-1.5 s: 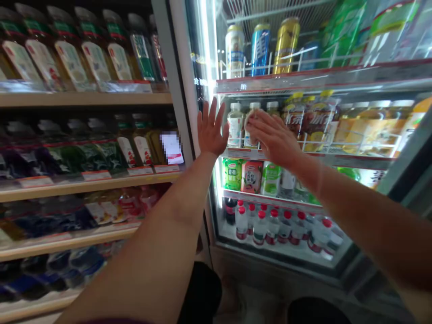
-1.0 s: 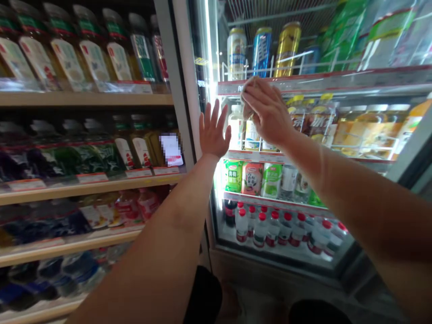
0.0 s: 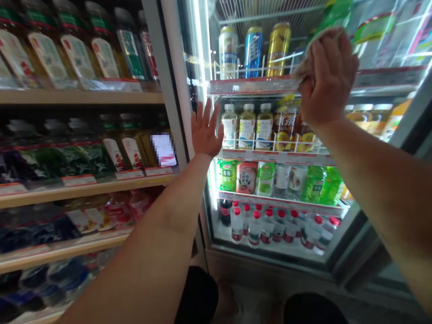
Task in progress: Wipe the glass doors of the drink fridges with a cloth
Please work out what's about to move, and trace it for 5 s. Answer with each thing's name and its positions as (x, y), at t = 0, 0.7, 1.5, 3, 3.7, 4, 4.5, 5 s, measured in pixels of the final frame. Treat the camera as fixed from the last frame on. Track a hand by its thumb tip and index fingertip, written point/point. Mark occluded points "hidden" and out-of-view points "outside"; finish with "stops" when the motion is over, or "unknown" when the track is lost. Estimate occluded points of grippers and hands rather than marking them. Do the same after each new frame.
small pale cleaning cloth: (316, 50) (288, 104) (335, 102) (367, 181) (293, 146) (260, 149) (238, 161) (290, 175)
right hand: (301, 83)/(306, 46) (291, 123)/(282, 103) (332, 124)/(321, 107) (346, 191)/(370, 174) (280, 164)/(291, 144) (253, 169)/(255, 149) (238, 179)/(230, 164) (285, 190)/(283, 177)

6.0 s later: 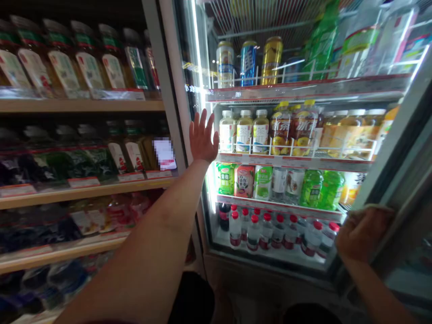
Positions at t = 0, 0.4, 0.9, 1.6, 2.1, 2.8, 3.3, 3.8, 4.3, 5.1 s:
small pale cleaning cloth: (371, 211) (351, 208) (290, 194) (244, 179) (220, 188) (238, 200) (319, 214) (342, 227) (273, 213) (211, 225)
right hand: (349, 219)/(373, 206) (331, 216)/(350, 202) (280, 208)/(287, 195) (240, 195)/(238, 181) (223, 204)/(213, 193) (243, 215)/(232, 205) (308, 225)/(316, 212) (322, 235)/(341, 225) (272, 228)/(270, 215) (214, 237)/(205, 229)

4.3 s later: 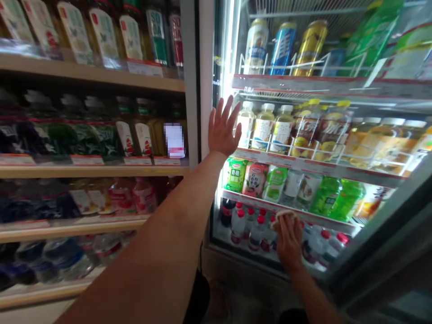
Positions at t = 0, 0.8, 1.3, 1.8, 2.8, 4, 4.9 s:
small pale cleaning cloth: (285, 217) (215, 221) (255, 238) (311, 260) (232, 220) (431, 98) (389, 113)
right hand: (281, 232)/(282, 219) (217, 233)/(209, 224) (262, 249)/(252, 240) (323, 275)/(304, 267) (239, 232)/(230, 224) (389, 126)/(420, 96) (366, 139)/(380, 112)

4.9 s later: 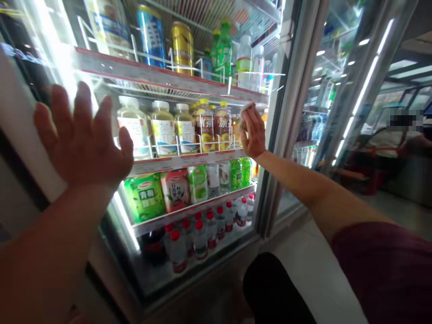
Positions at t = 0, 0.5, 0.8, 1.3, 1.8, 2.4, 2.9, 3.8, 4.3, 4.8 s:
small pale cleaning cloth: (247, 112) (249, 112) (269, 113) (227, 45) (238, 58) (206, 75) (200, 87) (214, 82) (232, 82) (236, 89)
left hand: (130, 141)/(105, 94) (129, 141)/(106, 97) (137, 135)/(109, 101) (128, 137)/(109, 99) (127, 136)/(108, 98) (127, 136)/(106, 98) (127, 137)/(105, 98) (126, 137)/(105, 100) (125, 136)/(104, 99) (123, 133)/(105, 102)
right hand: (243, 130)/(243, 111) (248, 128)/(246, 111) (265, 120)/(271, 107) (227, 73)/(227, 45) (233, 80)/(233, 58) (215, 99)/(209, 71) (212, 109)/(200, 86) (214, 108)/(205, 84) (222, 106)/(216, 83) (224, 110)/(220, 82)

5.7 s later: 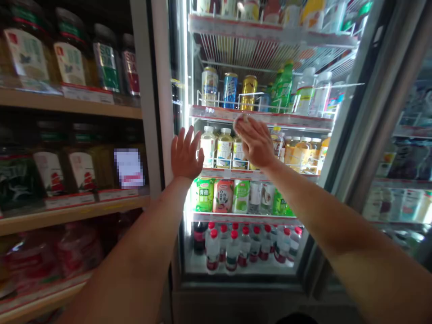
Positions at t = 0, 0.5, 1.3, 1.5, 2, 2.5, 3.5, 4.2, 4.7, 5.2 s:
small pale cleaning cloth: (241, 123) (231, 121) (274, 119) (234, 147) (234, 160) (348, 127) (329, 130) (206, 162) (247, 166) (332, 162)
right hand: (243, 140)/(233, 127) (228, 141)/(220, 122) (263, 136)/(261, 118) (241, 164)/(227, 155) (240, 177)/(227, 171) (328, 136)/(341, 120) (312, 141)/(319, 125) (210, 180)/(198, 165) (252, 182)/(242, 171) (319, 173)/(322, 160)

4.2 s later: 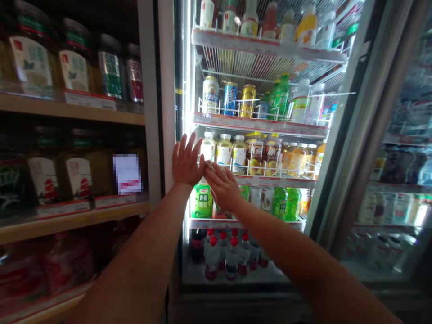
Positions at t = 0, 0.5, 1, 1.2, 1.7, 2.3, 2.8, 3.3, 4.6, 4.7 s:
small pale cleaning cloth: (208, 167) (248, 171) (328, 167) (325, 150) (249, 113) (223, 112) (326, 112) (332, 138) (224, 184) (239, 175)
right hand: (211, 186)/(200, 171) (253, 187)/(243, 177) (317, 178)/(319, 165) (313, 161)/(316, 147) (245, 132)/(240, 113) (227, 132)/(216, 114) (317, 125)/(315, 111) (319, 147)/(319, 132) (235, 196)/(220, 191) (247, 190)/(234, 182)

